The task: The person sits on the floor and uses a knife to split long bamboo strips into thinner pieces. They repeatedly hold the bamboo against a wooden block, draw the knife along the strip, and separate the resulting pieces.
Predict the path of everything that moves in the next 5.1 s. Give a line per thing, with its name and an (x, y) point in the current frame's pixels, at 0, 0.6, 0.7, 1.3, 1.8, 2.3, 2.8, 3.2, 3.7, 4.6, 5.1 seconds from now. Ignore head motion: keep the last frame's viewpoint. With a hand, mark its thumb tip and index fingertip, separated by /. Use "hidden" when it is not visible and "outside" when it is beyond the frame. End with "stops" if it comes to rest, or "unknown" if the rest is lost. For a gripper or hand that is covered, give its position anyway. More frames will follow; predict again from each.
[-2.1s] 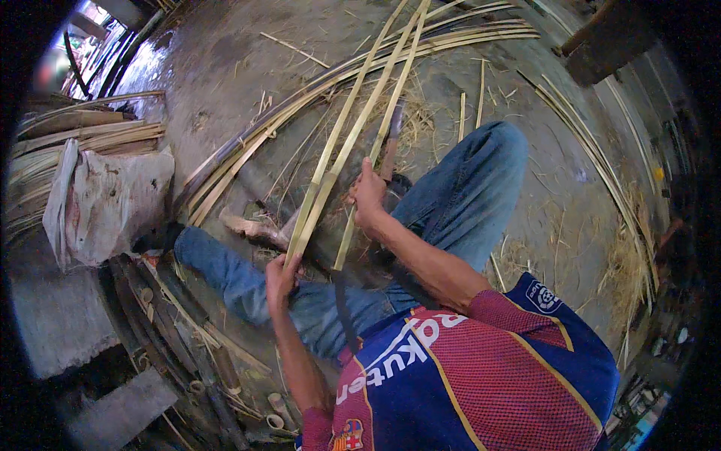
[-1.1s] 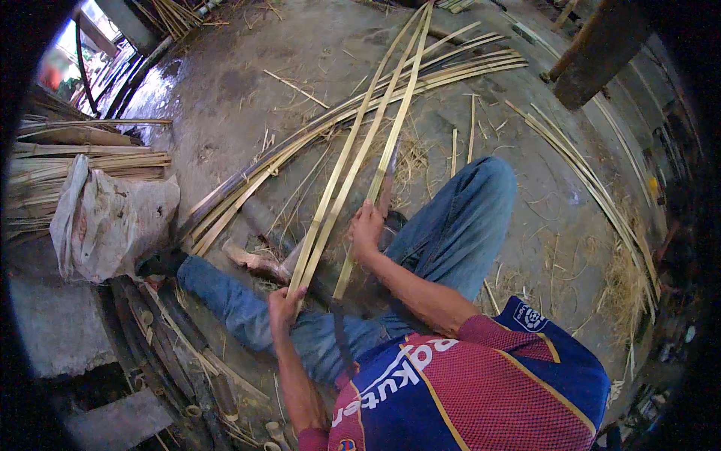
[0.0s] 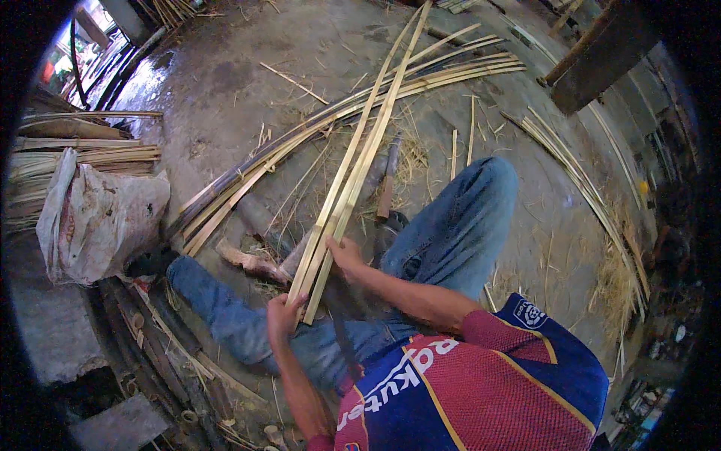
bundle of long bamboo strips: (363, 161) (360, 164) (362, 165) (357, 163) (358, 170) (360, 166) (359, 170) (361, 169) (368, 150) (383, 143) (362, 174)
left hand: (305, 295)/(300, 304) (301, 301)/(296, 290) (306, 305)/(301, 292) (294, 288)/(291, 281) (304, 287)/(297, 279) (300, 272)/(304, 280) (306, 271)/(303, 270) (311, 274)/(301, 270) (305, 284)/(307, 296) (312, 283)/(314, 304) (290, 282)/(314, 293)
right hand: (328, 238)/(331, 244) (327, 249)/(325, 258) (329, 250)/(326, 259) (322, 247)/(324, 252) (331, 245)/(331, 249) (335, 236)/(336, 236) (335, 241)/(338, 240) (334, 241)/(337, 238) (333, 227)/(337, 220) (357, 220)/(355, 222) (339, 235)/(339, 238)

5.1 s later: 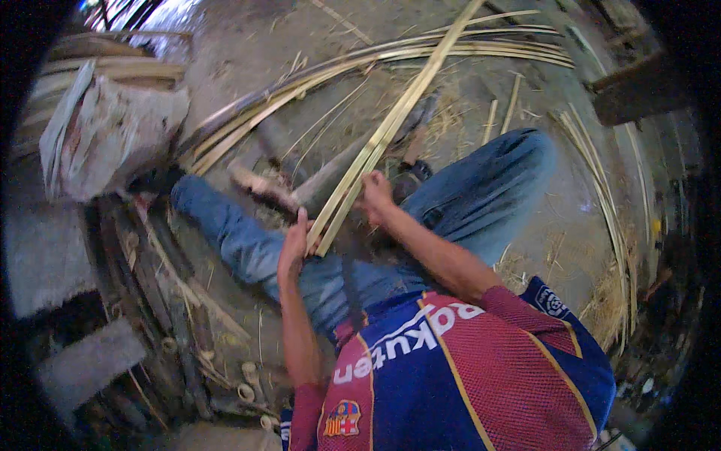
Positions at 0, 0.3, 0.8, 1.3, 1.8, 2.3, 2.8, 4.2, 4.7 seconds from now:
bundle of long bamboo strips: (398, 115) (367, 139) (362, 140) (395, 116) (397, 118) (384, 117) (380, 106) (399, 100) (374, 89)
thin bamboo sliver: (327, 114) (327, 114) (327, 114) (327, 114) (327, 114) (327, 114) (329, 113) (396, 126) (338, 110)
left hand: (301, 211)/(323, 228) (290, 208)/(327, 223) (295, 207)/(326, 225) (329, 235)/(335, 239) (313, 256)/(319, 260) (347, 207)/(344, 215) (351, 205)/(355, 224) (333, 215)/(334, 232) (335, 140)/(311, 123)
right hand: (362, 172)/(360, 175) (362, 165)/(363, 170) (352, 175)/(359, 187) (396, 136)/(370, 144) (374, 157)/(356, 164) (371, 185)/(358, 196) (319, 122)/(318, 126) (398, 111)/(390, 114) (371, 132)/(366, 145)

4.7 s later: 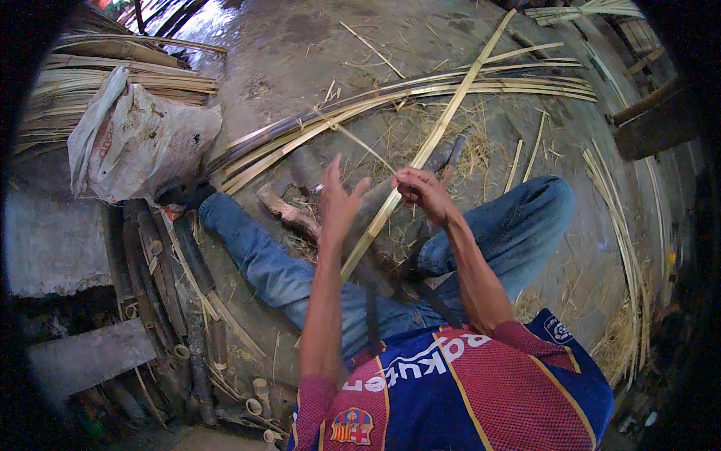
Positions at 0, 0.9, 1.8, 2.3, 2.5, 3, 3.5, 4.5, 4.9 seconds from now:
bundle of long bamboo strips: (428, 147) (428, 147) (428, 147) (428, 147) (428, 147) (418, 167) (388, 183) (377, 188) (377, 190)
thin bamboo sliver: (370, 151) (372, 172) (347, 196) (356, 196) (411, 188) (425, 192) (360, 221) (338, 223) (339, 220)
left hand: (365, 180)/(343, 160) (272, 177)/(294, 175) (322, 182)/(342, 174) (293, 194)/(312, 189) (236, 220)/(252, 203) (382, 226)/(375, 236) (339, 233)/(339, 241) (359, 241)/(358, 237) (357, 245)/(352, 240)
right hand: (400, 175)/(395, 188) (435, 157)/(429, 158) (364, 206)/(365, 203) (380, 191)/(375, 198) (410, 171)/(404, 171) (426, 179)/(419, 176) (363, 219)/(357, 220) (360, 235)/(355, 230) (355, 231)/(349, 230)

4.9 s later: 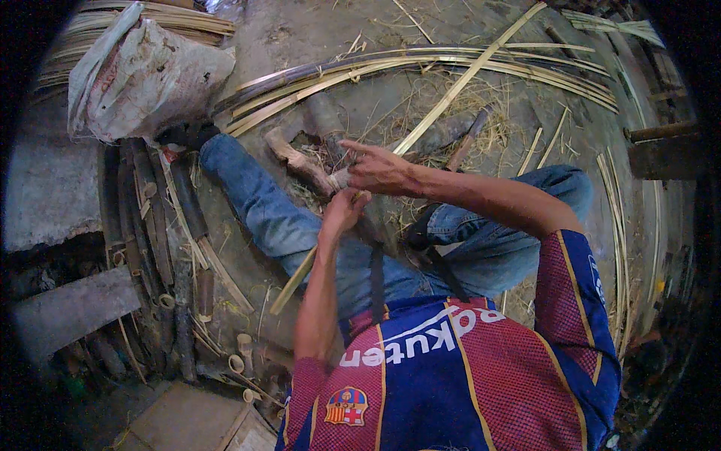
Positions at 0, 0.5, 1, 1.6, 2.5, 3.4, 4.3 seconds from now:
thin bamboo sliver: (351, 171) (359, 174) (367, 186) (367, 187) (349, 188) (379, 178) (382, 178)
left hand: (366, 201)/(360, 196) (369, 190)/(361, 190) (364, 192)/(358, 193) (366, 191)/(360, 193) (364, 206)/(344, 192) (385, 189)/(381, 178) (374, 176)/(370, 175)
right hand: (368, 185)/(361, 183) (363, 178)/(357, 175) (382, 193)/(387, 192) (372, 194)/(381, 193) (345, 181)/(354, 176) (380, 173)/(381, 177) (442, 129)/(443, 129)

